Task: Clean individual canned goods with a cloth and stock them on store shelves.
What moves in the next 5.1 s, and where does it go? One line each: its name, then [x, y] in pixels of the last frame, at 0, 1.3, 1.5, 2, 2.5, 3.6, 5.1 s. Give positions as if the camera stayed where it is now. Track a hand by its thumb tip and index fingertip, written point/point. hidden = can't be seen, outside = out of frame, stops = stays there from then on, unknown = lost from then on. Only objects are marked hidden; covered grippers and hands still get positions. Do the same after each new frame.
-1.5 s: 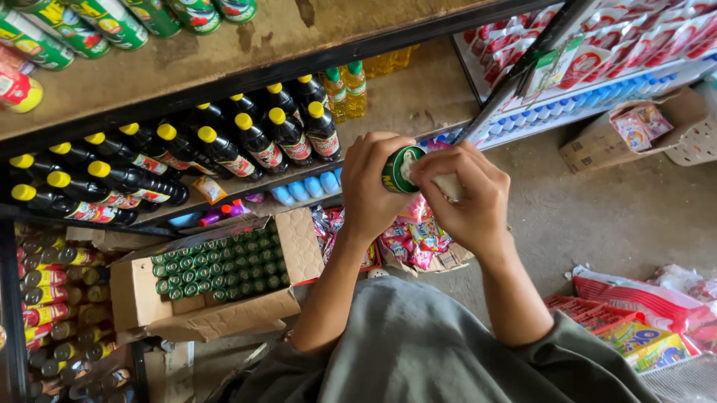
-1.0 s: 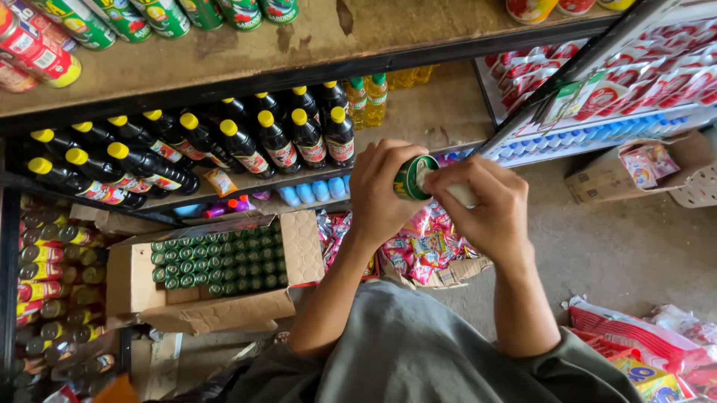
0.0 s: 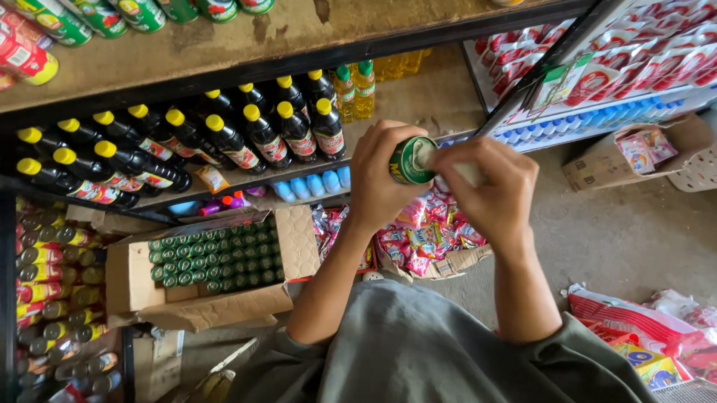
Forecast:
green sardine can: [412, 161] [313, 204] [307, 204] [310, 206] [305, 210] [274, 203] [284, 182]
small white cloth: [453, 168] [337, 214] [339, 217] [338, 221] [331, 199] [274, 203] [290, 203]
left hand: [432, 173]/[425, 135] [332, 200]/[307, 178] [321, 198]/[301, 179] [328, 200]/[304, 182] [326, 207]/[299, 184] [239, 183]/[282, 171] [290, 183]/[281, 173]
right hand: [435, 157]/[437, 165] [315, 214]/[307, 217] [316, 215]/[310, 221] [315, 217]/[304, 228] [311, 193]/[309, 204] [289, 244]/[271, 229] [297, 205]/[284, 206]

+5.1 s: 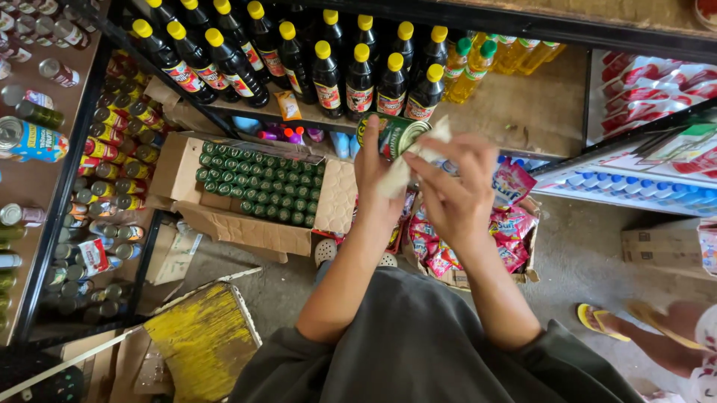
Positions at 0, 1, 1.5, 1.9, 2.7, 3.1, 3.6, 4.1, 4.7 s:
green sardine can: [392, 137] [352, 136] [305, 115] [287, 115] [286, 105] [280, 101] [250, 97] [225, 96] [228, 95]
small white cloth: [412, 159] [371, 132] [263, 113] [237, 109] [236, 103] [225, 92] [171, 77] [174, 87] [142, 85]
left hand: [401, 139]/[390, 127] [333, 110]/[350, 120] [281, 93]/[295, 102] [266, 91]/[282, 97] [266, 82]/[282, 90] [260, 77]/[275, 87] [230, 72]/[248, 83] [204, 65]/[228, 79] [204, 66]/[235, 81]
right hand: [417, 163]/[406, 159] [359, 139]/[356, 138] [270, 119]/[254, 115] [241, 107]/[224, 100] [238, 102]/[219, 92] [225, 87]/[211, 79] [175, 73]/[159, 69] [169, 75]/[152, 73] [144, 80]/[134, 83]

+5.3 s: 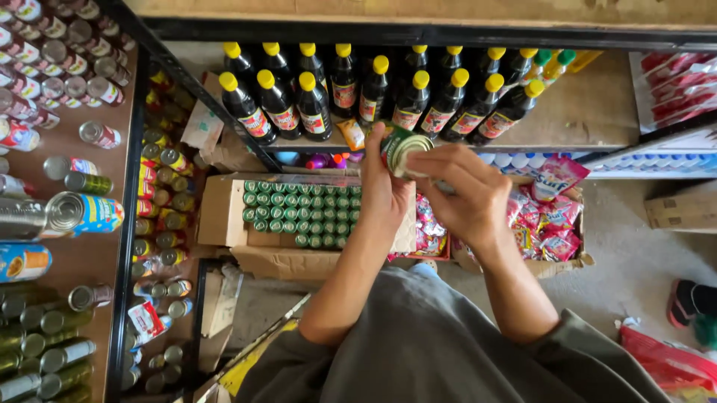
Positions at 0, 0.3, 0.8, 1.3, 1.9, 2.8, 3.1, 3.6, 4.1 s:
green sardine can: [404, 151] [399, 156] [395, 153] [411, 147] [445, 126] outside outside hidden hidden
small white cloth: [416, 172] [420, 170] [404, 175] [452, 159] hidden hidden hidden [449, 0] [327, 195]
left hand: [383, 128]/[393, 136] [381, 131]/[393, 140] [371, 128]/[383, 134] [404, 129]/[403, 125] [463, 154]/[437, 91] [413, 67]/outside [407, 58]/outside [418, 81]/[427, 24] [329, 207]/[316, 193]
right hand: [411, 166]/[404, 169] [416, 161]/[407, 165] [409, 175]/[402, 182] [460, 159]/[444, 150] [436, 153]/[451, 127] outside outside [438, 5]/outside [327, 199]/[314, 188]

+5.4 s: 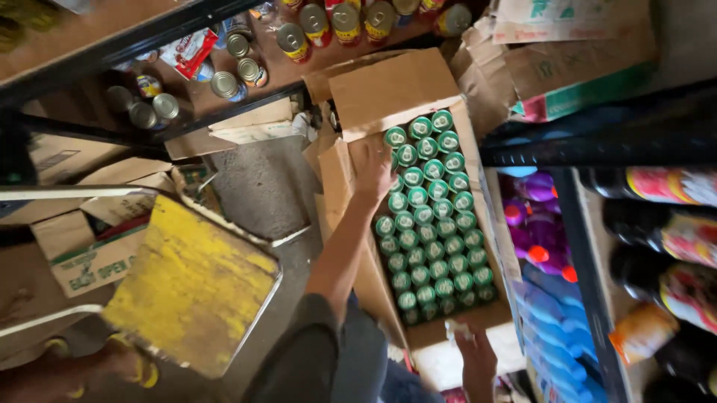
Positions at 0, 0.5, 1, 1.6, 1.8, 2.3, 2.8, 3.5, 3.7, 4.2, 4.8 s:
small white cloth: [456, 330] outside hidden hidden hidden hidden hidden hidden hidden hidden hidden
green sardine can: [393, 181] outside hidden hidden hidden hidden outside hidden hidden outside hidden
left hand: [392, 172]/[389, 145] outside/[651, 399] unknown
right hand: [458, 334]/[462, 326] outside unknown

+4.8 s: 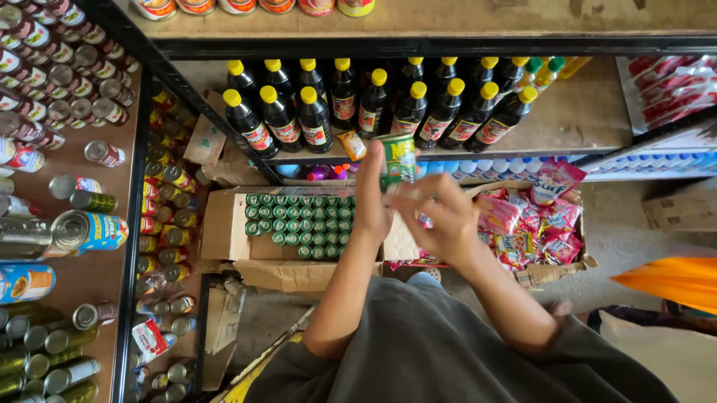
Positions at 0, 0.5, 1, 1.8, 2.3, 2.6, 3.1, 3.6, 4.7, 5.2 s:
small white cloth: [401, 193] [392, 196] [435, 162] [415, 186] [419, 173] [399, 200] [405, 201] [400, 192] [430, 151] [412, 150]
green sardine can: [397, 163] [387, 162] [412, 180] [402, 171] [413, 181] [399, 164] [404, 168] [400, 164] [418, 185] [410, 178]
left hand: [374, 146]/[407, 147] [370, 145]/[393, 137] [405, 156]/[403, 140] [389, 152]/[409, 150] [400, 159]/[420, 162] [389, 145]/[404, 143] [385, 146]/[413, 148] [393, 141]/[391, 131] [410, 158]/[422, 144] [400, 151]/[419, 139]
right hand: [397, 201]/[396, 205] [392, 201]/[397, 206] [417, 174]/[423, 172] [407, 197]/[407, 196] [420, 176]/[428, 178] [402, 205]/[402, 204] [403, 204]/[401, 202] [408, 200]/[403, 199] [427, 160]/[434, 157] [415, 153]/[422, 154]

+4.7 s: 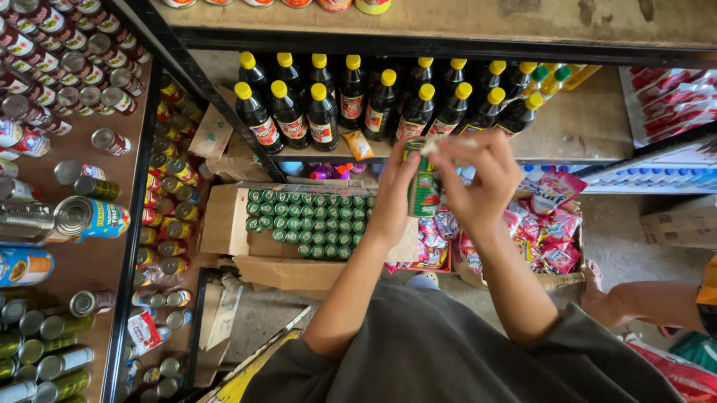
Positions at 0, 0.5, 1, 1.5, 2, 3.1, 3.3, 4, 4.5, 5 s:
small white cloth: [437, 144] [419, 143] [406, 173] [394, 186] [402, 188] [430, 149] [404, 193] [427, 146] [412, 167] [405, 193]
green sardine can: [422, 179] [415, 172] [399, 161] [392, 150] [401, 163] [419, 172] [408, 158] [415, 174] [407, 164] [406, 159]
left hand: [416, 151]/[428, 138] [406, 144]/[425, 132] [380, 138]/[402, 125] [374, 135]/[394, 119] [386, 144]/[404, 129] [409, 145]/[426, 136] [389, 141]/[414, 133] [407, 149]/[417, 145] [390, 143]/[408, 136] [395, 136]/[413, 125]
right hand: [433, 153]/[441, 150] [421, 146]/[428, 147] [410, 177]/[417, 184] [392, 188]/[393, 185] [409, 192]/[413, 192] [426, 155]/[434, 153] [409, 198]/[408, 193] [428, 153]/[438, 149] [414, 170]/[421, 168] [410, 195]/[414, 199]

